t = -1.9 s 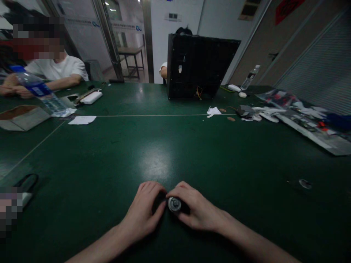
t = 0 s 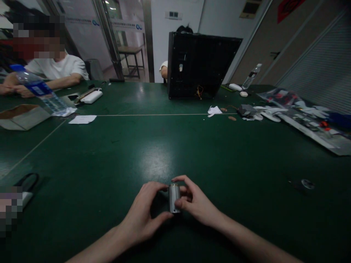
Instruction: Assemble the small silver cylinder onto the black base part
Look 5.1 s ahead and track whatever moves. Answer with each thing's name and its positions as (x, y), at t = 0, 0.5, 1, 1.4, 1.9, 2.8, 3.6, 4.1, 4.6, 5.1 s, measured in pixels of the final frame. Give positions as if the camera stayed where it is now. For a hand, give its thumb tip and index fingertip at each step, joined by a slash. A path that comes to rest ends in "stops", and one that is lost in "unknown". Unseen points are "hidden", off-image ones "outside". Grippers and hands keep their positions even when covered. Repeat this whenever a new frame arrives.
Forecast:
hollow silver cylinder housing: (174, 198) (173, 195) (171, 200) (171, 197) (170, 201) (169, 205) (169, 208) (169, 205) (171, 200) (167, 199)
left hand: (167, 212)/(168, 191) (164, 207)/(166, 188) (167, 213)/(170, 191) (168, 213)/(170, 190) (167, 212)/(166, 193) (167, 212)/(172, 197) (165, 207)/(167, 182) (164, 205)/(168, 183) (167, 210)/(169, 189) (167, 206)/(167, 193)
right hand: (175, 204)/(173, 184) (173, 218)/(170, 183) (173, 214)/(170, 190) (172, 223)/(170, 185) (170, 221)/(169, 189) (170, 231)/(164, 190) (170, 233)/(166, 191) (168, 236)/(168, 188) (170, 223)/(168, 188) (172, 219)/(164, 193)

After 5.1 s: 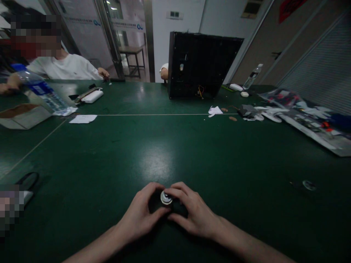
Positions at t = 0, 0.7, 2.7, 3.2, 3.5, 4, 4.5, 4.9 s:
hollow silver cylinder housing: (167, 199) (167, 200) (273, 197) (291, 204) (306, 209) (343, 222) stops
tiny metal ring gear: hidden hidden (179, 198) (179, 198) (179, 198) (176, 196) (173, 193) (173, 191)
left hand: (167, 207)/(167, 193) (167, 207)/(169, 196) (167, 215)/(168, 188) stops
right hand: (172, 219)/(164, 193) (173, 199)/(168, 197) (269, 203)/(280, 195) unknown

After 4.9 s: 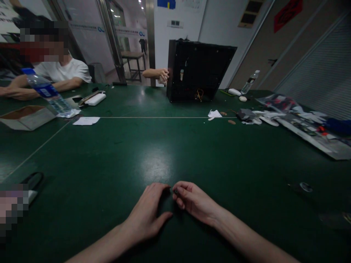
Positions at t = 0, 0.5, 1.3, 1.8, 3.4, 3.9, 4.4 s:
tiny metal ring gear: (175, 191) (173, 191) (176, 199) (175, 198) hidden hidden hidden
right hand: (176, 189)/(174, 192) (177, 194)/(174, 191) (176, 207)/(174, 197) (177, 202)/(173, 196) unknown

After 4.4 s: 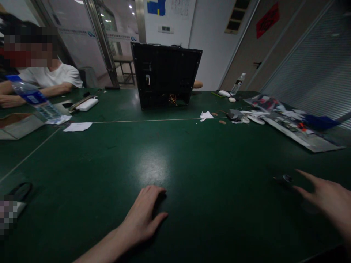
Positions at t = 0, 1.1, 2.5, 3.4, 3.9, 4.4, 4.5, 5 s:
small silver motor with white end cap: (284, 179) (167, 203) (169, 207) stops
left hand: (164, 214)/(167, 194) (163, 216)/(167, 197) (169, 215)/(170, 206) (168, 220)/(169, 199) (167, 217)/(168, 200) (166, 215)/(169, 202) (166, 214)/(169, 203) (170, 219)/(170, 203)
right hand: (291, 187)/(296, 176) (174, 211)/(167, 202) (175, 212)/(165, 199) (175, 219)/(166, 191) stops

